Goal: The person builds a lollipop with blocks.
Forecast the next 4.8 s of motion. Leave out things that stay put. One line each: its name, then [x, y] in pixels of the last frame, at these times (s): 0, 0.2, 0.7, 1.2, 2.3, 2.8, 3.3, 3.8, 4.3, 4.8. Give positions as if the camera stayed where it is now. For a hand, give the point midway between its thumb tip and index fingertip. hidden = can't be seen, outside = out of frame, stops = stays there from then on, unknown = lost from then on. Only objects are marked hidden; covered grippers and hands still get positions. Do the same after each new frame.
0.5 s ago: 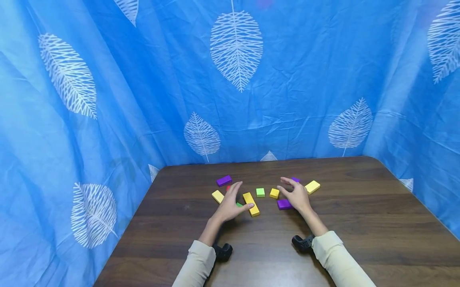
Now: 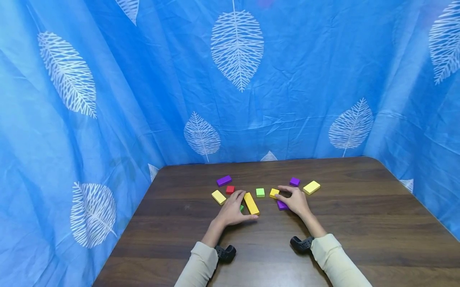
long yellow block: [252, 204] [252, 204] [252, 205] [254, 205] [262, 231] stops
small yellow square block: [275, 193] [275, 193] [275, 193] [277, 192] [260, 205] [262, 208] stops
left hand: [253, 204] [252, 205] [253, 205] [256, 205] [264, 231] [264, 233] [263, 235] [264, 238] [263, 235] [263, 234]
right hand: [279, 192] [278, 193] [278, 193] [281, 193] [264, 205] [265, 208] stops

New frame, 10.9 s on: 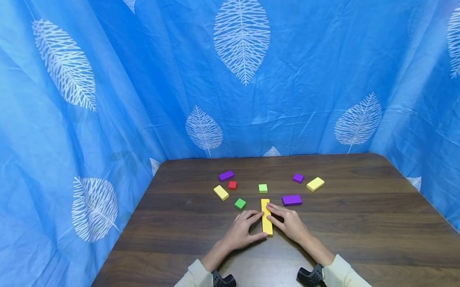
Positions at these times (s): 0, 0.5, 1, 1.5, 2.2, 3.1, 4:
pale yellow rectangular block: [221, 193] [221, 193] [222, 193] [222, 198] [247, 192] [261, 194] [264, 196]
left hand: [267, 223] [231, 190] [223, 192] [220, 198] [244, 193] [259, 194] [261, 197]

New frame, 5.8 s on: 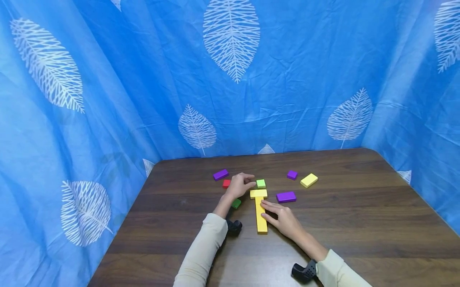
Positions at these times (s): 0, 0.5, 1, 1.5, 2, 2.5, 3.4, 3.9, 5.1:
dark green square block: [236, 203] [235, 203] [244, 184] [250, 185] [253, 184] [259, 185] stops
red square block: [226, 183] [226, 183] [226, 183] [226, 183] [226, 183] [226, 183] [226, 183] [228, 185] [244, 184]
left hand: [257, 181] [239, 201] [246, 186] [250, 185] [254, 183] [261, 184] [257, 178] [232, 177] [245, 182]

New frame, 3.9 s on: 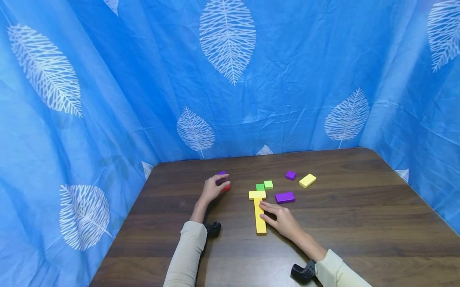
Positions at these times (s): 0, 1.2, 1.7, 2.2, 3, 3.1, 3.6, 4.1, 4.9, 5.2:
red square block: [226, 187] [243, 185] [251, 186] stops
purple rectangular block: [221, 174] [221, 174] [221, 174] [221, 174] [221, 174] [219, 176] [220, 177] [229, 181] [236, 186] [235, 186]
left hand: [231, 179] [244, 183] [252, 185] [253, 186] [226, 172] [221, 174] [218, 179] [229, 185] [239, 185] [239, 186]

